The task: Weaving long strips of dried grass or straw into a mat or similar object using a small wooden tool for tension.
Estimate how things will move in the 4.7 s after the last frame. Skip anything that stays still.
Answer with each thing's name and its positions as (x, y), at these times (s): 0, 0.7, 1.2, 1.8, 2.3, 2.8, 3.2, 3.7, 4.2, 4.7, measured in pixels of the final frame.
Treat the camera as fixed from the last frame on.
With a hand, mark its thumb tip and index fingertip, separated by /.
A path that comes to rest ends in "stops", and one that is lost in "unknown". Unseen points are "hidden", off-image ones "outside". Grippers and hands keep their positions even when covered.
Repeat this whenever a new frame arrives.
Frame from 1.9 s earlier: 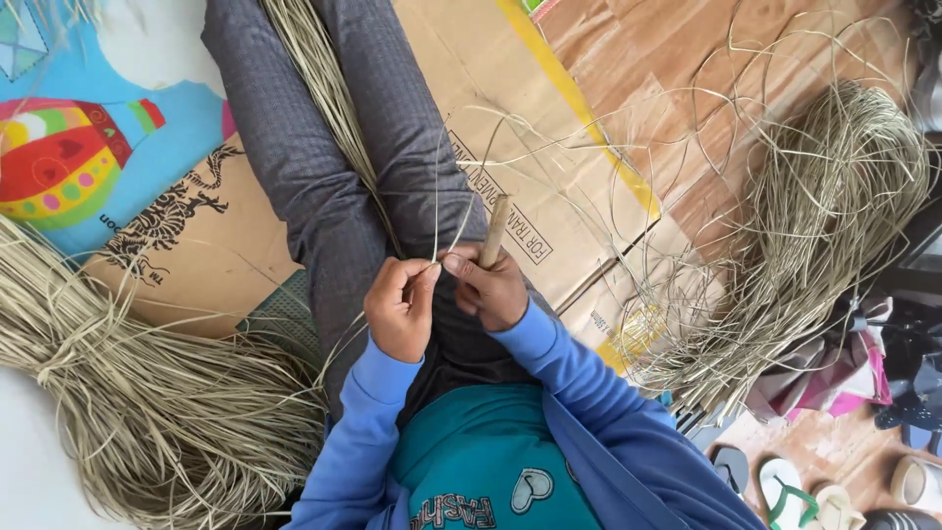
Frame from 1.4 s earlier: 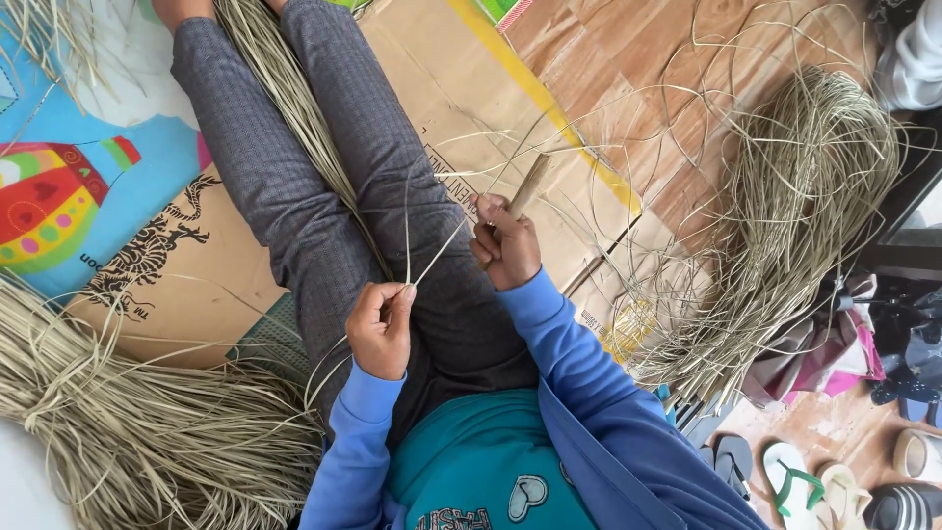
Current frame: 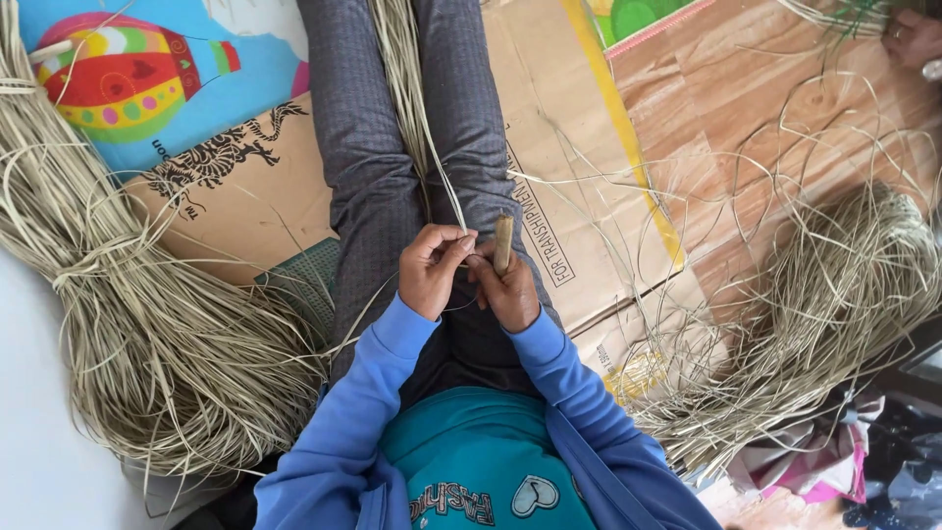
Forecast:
flat wooden stick tool: (502, 247) (503, 247) (500, 247) (492, 250) (477, 263) (489, 254) (489, 247) (489, 251) (483, 259) (483, 261)
thin dried grass strips: (462, 228) (464, 235) (462, 242) (448, 242) (434, 243) (434, 228) (445, 238) (444, 244) (437, 246) (429, 242)
left hand: (474, 240)/(471, 233) (469, 245)/(464, 242) (461, 246)/(460, 234) (441, 225)/(446, 217) (424, 209)/(427, 204) (390, 161)/(400, 154) (436, 217)/(436, 205) (432, 222)/(433, 213) (423, 213)/(423, 209) (399, 190)/(404, 186)
right hand: (474, 260)/(472, 259) (470, 255)/(470, 257) (469, 256)/(468, 257) (463, 261)/(462, 265) (448, 274)/(450, 279) (460, 269)/(460, 272) (461, 264)/(461, 266) (459, 266)/(458, 268) (455, 273)/(455, 277) (455, 278)/(455, 282)

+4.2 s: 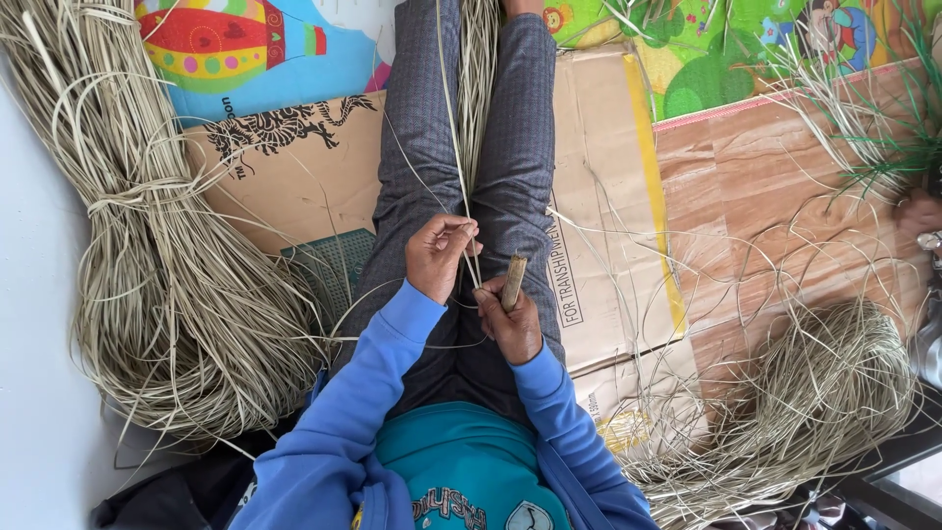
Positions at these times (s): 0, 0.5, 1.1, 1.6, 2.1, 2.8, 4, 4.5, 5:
flat wooden stick tool: (512, 286) (511, 287) (519, 281) (512, 284) (516, 287) (517, 263) (489, 308) (490, 297) (525, 281)
thin dried grass strips: (473, 262) (466, 256) (481, 264) (473, 264) (476, 252) (486, 239) (446, 277) (440, 284) (484, 256)
left hand: (469, 228)/(470, 224) (452, 200)/(457, 198) (478, 241)/(480, 232) (470, 235)/(474, 229) (444, 188)/(470, 208) (484, 250)/(491, 242) (395, 73)/(398, 73) outside (473, 210)/(478, 205)
right hand: (483, 292)/(481, 296) (481, 297)/(479, 301) (488, 288)/(485, 292) (482, 292)/(481, 295) (484, 294)/(482, 295) (493, 276)/(492, 272) (466, 325)/(466, 325) (471, 320)/(470, 321) (488, 292)/(488, 294)

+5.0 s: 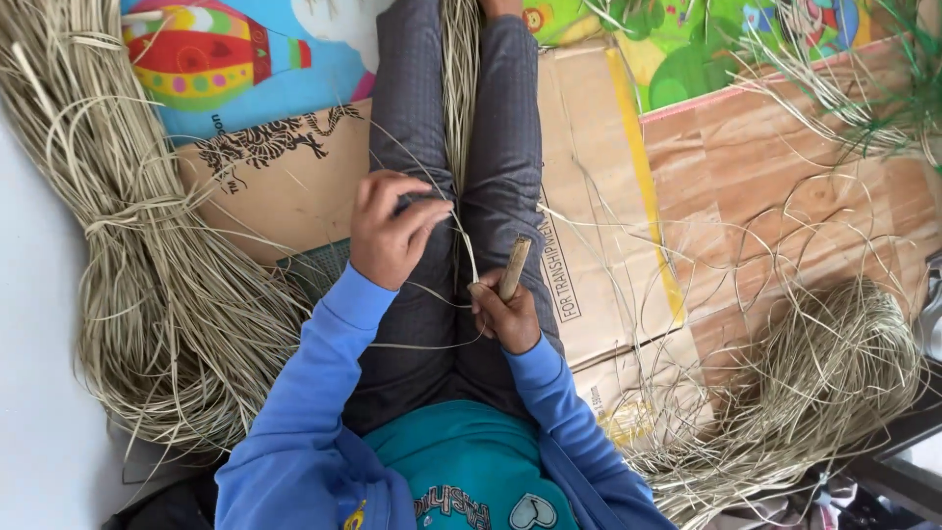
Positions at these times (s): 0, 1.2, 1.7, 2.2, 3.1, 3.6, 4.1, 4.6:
flat wooden stick tool: (512, 272) (540, 271) (607, 284) (590, 284) (690, 244) (639, 261) (549, 277) (504, 298)
thin dried grass strips: (469, 253) (502, 258) (521, 273) (527, 278) (443, 304) (490, 290) (467, 286) (474, 288)
left hand: (447, 208)/(452, 203) (505, 287)/(503, 254) (514, 275)/(509, 276) (517, 283)/(514, 285) (461, 296)/(458, 306) (478, 290)/(477, 293) (455, 286)/(457, 284) (468, 293)/(466, 292)
right hand: (477, 287)/(478, 289) (499, 271)/(495, 272) (565, 269)/(567, 264) (573, 267)/(575, 270) (669, 237)/(661, 267) (611, 257)/(606, 281) (521, 290)/(521, 287) (497, 297)/(495, 291)

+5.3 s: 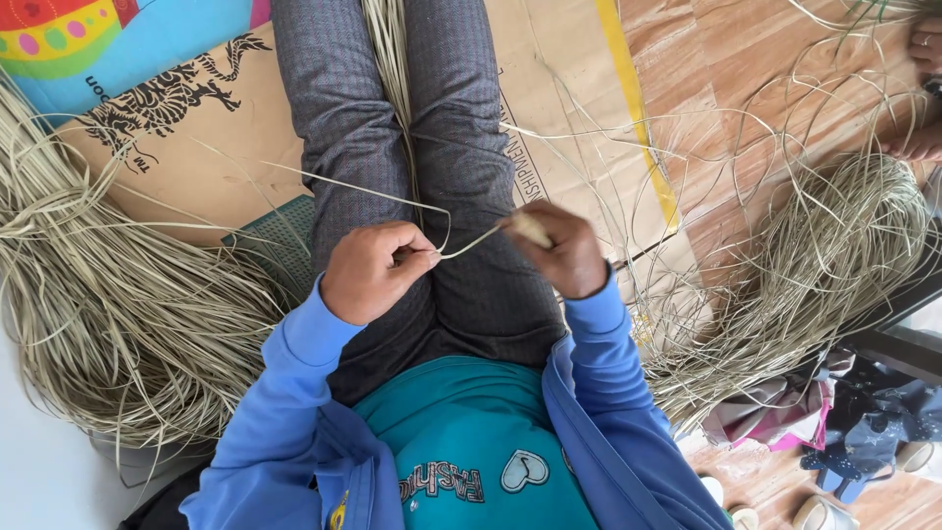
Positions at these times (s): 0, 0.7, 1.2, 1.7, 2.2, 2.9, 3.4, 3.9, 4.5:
flat wooden stick tool: (531, 231) (490, 257) (545, 219) (485, 259) (498, 256) (575, 222) (516, 239) (525, 240) (533, 235)
thin dried grass strips: (443, 255) (453, 257) (428, 255) (449, 258) (450, 262) (451, 246) (460, 250) (465, 248) (470, 256)
left hand: (429, 254)/(432, 260) (438, 257)/(443, 261) (413, 255)/(412, 260) (435, 259)/(438, 263) (431, 261)/(438, 266) (436, 251)/(444, 251) (449, 254)/(452, 254) (454, 253)/(456, 254) (460, 263)/(459, 267)
right hand: (509, 231)/(504, 231) (488, 254)/(475, 254) (528, 226)/(530, 230) (482, 257)/(471, 256) (497, 257)/(484, 252) (534, 217)/(540, 228) (483, 243)/(470, 243) (497, 235)/(488, 233) (510, 221)/(502, 219)

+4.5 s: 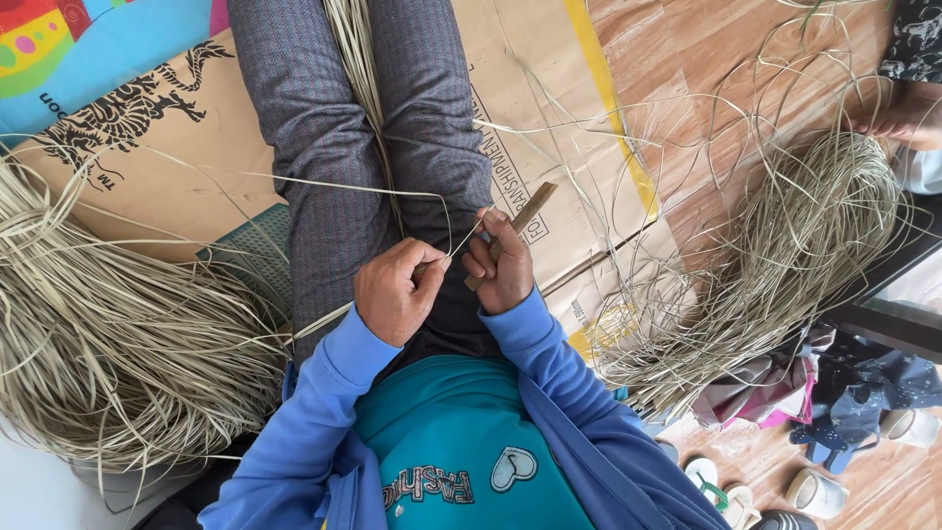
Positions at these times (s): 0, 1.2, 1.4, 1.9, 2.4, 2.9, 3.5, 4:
right hand: (491, 216)/(483, 214) (477, 228)/(471, 227) (480, 228)/(475, 226) (495, 216)/(491, 213) (471, 234)/(462, 232) (475, 234)/(466, 232) (478, 233)/(472, 233) (483, 230)/(478, 226)

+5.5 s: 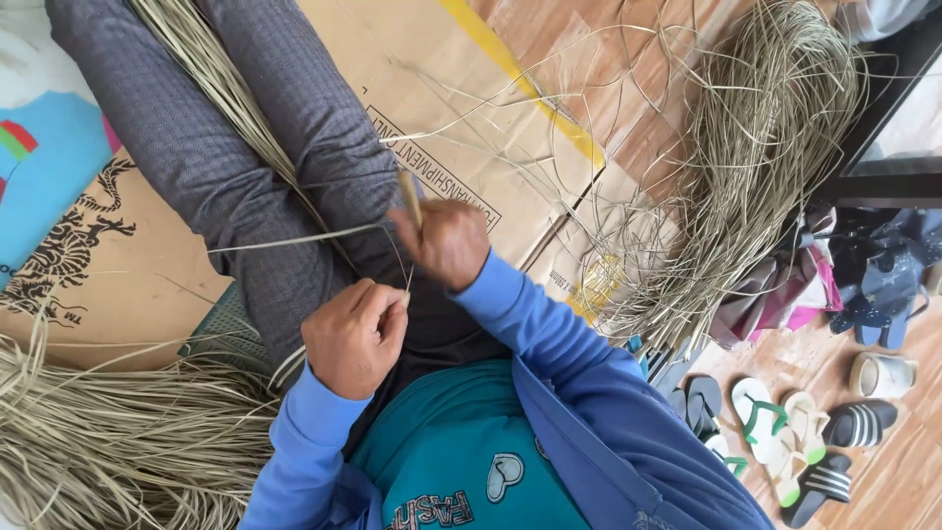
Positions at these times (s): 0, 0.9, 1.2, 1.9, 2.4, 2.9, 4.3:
flat wooden stick tool: (411, 200) (561, 105) (562, 124) (394, 177) (529, 94) (380, 242) (550, 112)
thin dried grass strips: (406, 286) (280, 403) (326, 298) (393, 301) (335, 323) (380, 292) (263, 404)
left hand: (394, 289)/(396, 308) (258, 432)/(255, 413) (317, 304)/(317, 304) (382, 310)/(378, 327) (311, 348)/(319, 355) (375, 293)/(370, 298) (207, 447)/(204, 462)
right hand: (395, 215)/(424, 234) (547, 113)/(551, 138) (559, 93)/(525, 137) (373, 194)/(420, 209) (504, 97)/(522, 128) (350, 258)/(379, 265) (537, 117)/(545, 142)

